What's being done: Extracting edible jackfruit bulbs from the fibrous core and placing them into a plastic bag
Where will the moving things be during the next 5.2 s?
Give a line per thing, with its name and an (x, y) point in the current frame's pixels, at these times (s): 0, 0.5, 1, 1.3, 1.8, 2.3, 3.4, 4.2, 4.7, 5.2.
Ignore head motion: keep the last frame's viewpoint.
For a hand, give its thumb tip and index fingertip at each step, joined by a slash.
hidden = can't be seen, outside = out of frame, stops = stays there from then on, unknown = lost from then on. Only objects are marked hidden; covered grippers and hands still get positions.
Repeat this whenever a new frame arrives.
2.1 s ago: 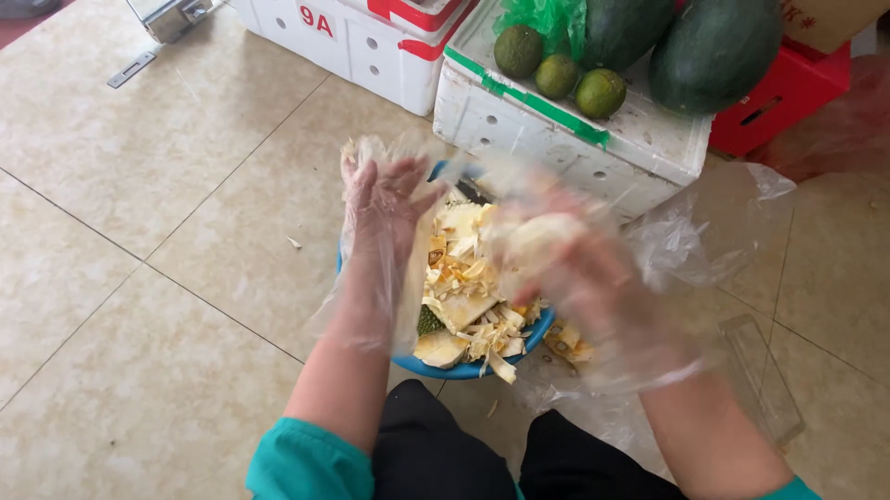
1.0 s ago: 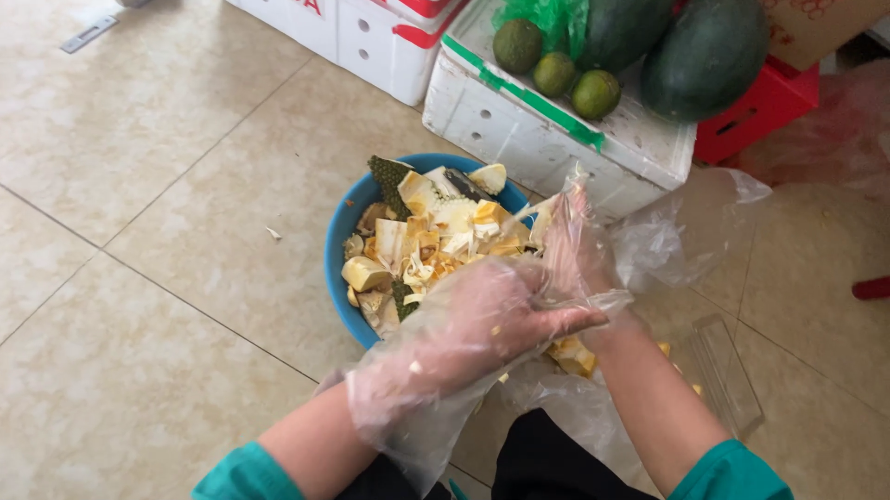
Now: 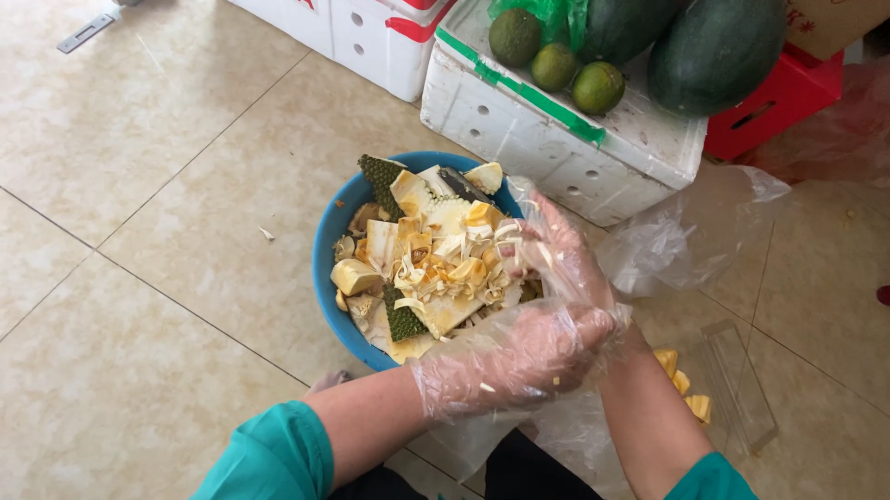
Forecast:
jackfruit chunk with cut seeds: (481, 218) (481, 218) (481, 218) (481, 218) (481, 218) (481, 218) (481, 218) (492, 223) (492, 248) (488, 244)
left hand: (580, 345)/(585, 336) (554, 298)/(529, 269) (520, 227)/(524, 242) (541, 254)/(523, 268) (603, 358)/(585, 362) (588, 403)/(538, 397) (353, 222)/(271, 202) (399, 211)/(339, 166) (483, 263)/(477, 229) (491, 252)/(470, 213)
right hand: (521, 249)/(526, 195) (558, 244)/(624, 171) (530, 242)/(608, 174) (564, 219)/(614, 183) (590, 254)/(630, 181) (624, 194)/(705, 158) (471, 332)/(458, 323) (497, 252)/(498, 239) (493, 266)/(491, 228) (537, 222)/(559, 178)

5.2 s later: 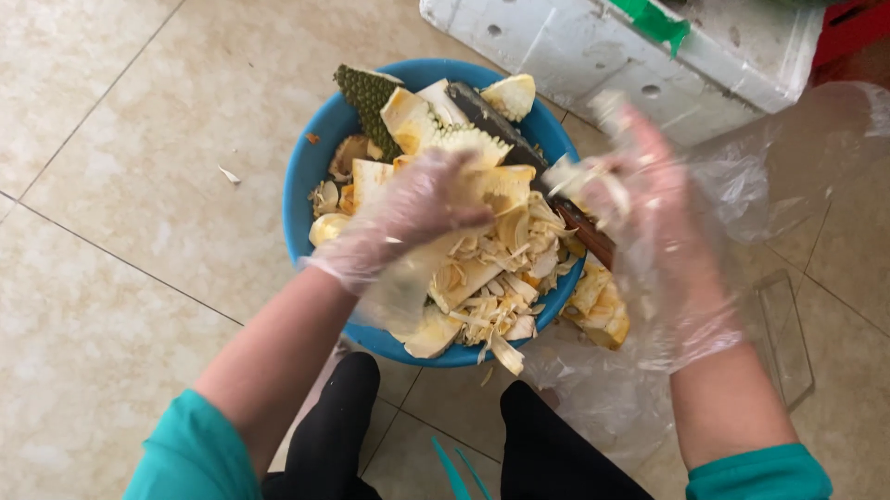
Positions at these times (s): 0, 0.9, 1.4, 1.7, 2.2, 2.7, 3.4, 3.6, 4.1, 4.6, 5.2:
yellow jackfruit bulb: (328, 229) (321, 214) (379, 207) (416, 208) (436, 204) (444, 199) (459, 220) (467, 226) (444, 264) (448, 243) (452, 244)
left hand: (504, 207)/(475, 147) (177, 139)/(125, 102) (352, 205)/(341, 146) (372, 203)/(400, 179) (413, 205)/(442, 176) (426, 200)/(442, 172) (437, 225)/(445, 195) (439, 233)/(463, 197) (430, 269)/(469, 222) (419, 230)/(452, 210) (417, 234)/(457, 195)
right hand: (578, 169)/(613, 94) (337, 211)/(325, 192) (402, 185)/(381, 155) (474, 201)/(457, 151) (516, 210)/(506, 160) (495, 228)/(481, 206) (501, 238)/(497, 235) (531, 239)/(501, 235) (542, 213)/(524, 216) (502, 255)/(492, 272) (496, 260)/(467, 233)

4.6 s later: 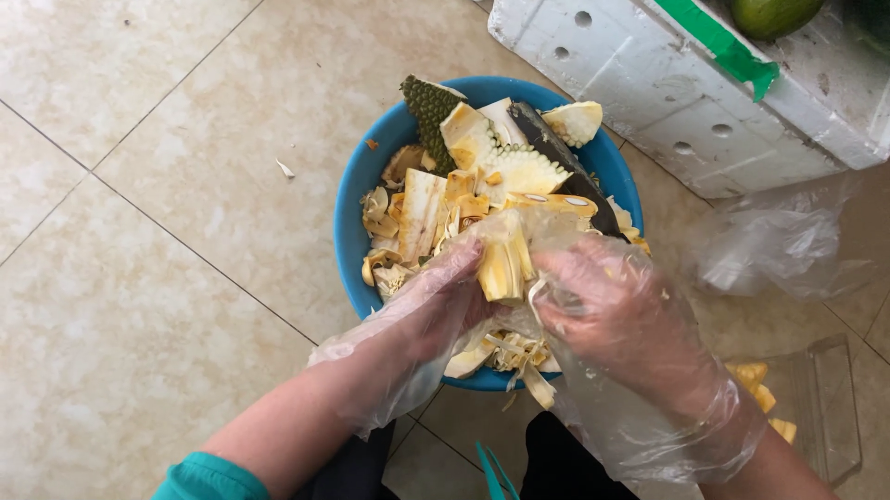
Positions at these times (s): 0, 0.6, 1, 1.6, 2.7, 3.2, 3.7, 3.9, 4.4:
left hand: (478, 248)/(507, 230) (483, 255)/(520, 218) (490, 258)/(523, 220) (518, 262)/(511, 227) (478, 267)/(515, 222) (488, 268)/(515, 223) (488, 262)/(510, 230) (476, 265)/(513, 234) (490, 261)/(484, 227)
right hand: (561, 285)/(549, 301) (556, 290)/(529, 258) (569, 288)/(550, 259) (538, 281)/(550, 281) (535, 294)/(517, 276) (538, 293)/(521, 280) (541, 289)/(522, 286) (591, 282)/(562, 278) (523, 281)/(493, 277)

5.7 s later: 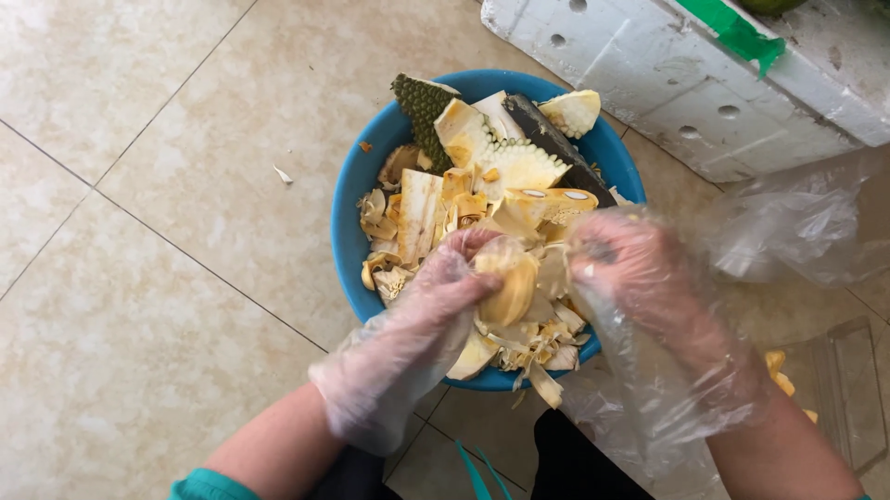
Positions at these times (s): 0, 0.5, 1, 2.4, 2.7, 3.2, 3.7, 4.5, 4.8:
yellow jackfruit bulb: (506, 285) (506, 262) (505, 263) (456, 288) (459, 275) (475, 283) (479, 290) (477, 296) (463, 291)
left hand: (500, 277)/(496, 238) (473, 262)/(498, 229) (472, 267)/(493, 231) (460, 260)/(475, 241) (446, 254)/(459, 210) (465, 252)/(479, 231) (475, 253)/(491, 232) (490, 265)/(507, 250) (480, 243)/(500, 234)
right hand: (579, 257)/(574, 259) (559, 295)/(537, 285) (547, 297)/(519, 275) (584, 245)/(577, 235) (624, 243)/(614, 225) (519, 288)/(538, 298) (516, 293)/(525, 304) (490, 303)/(482, 294) (510, 289)/(505, 266)

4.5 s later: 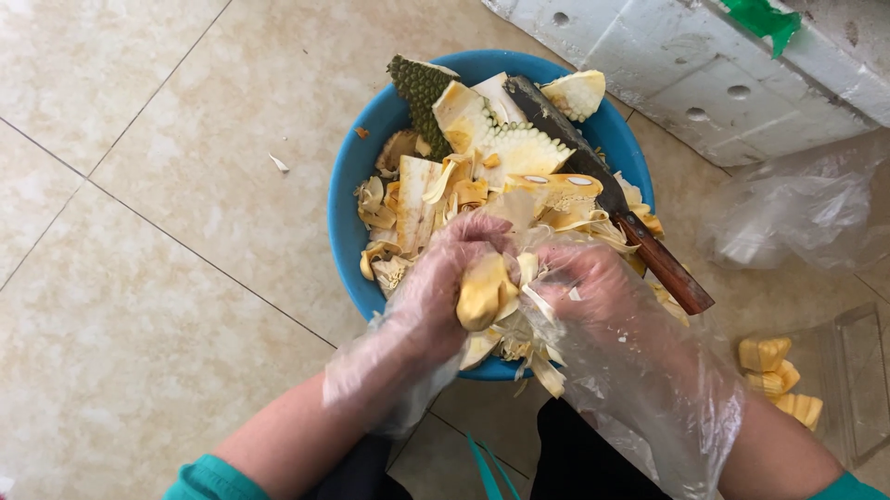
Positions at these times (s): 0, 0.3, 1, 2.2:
yellow jackfruit bulb: (485, 290) (471, 284) (405, 250) (519, 257)
left hand: (498, 258)/(516, 242) (488, 235)/(509, 226) (411, 213)/(438, 168) (491, 221)/(520, 195)
right hand: (499, 298)/(491, 288) (519, 283)/(514, 259) (567, 261)/(589, 242) (673, 361)/(711, 218)

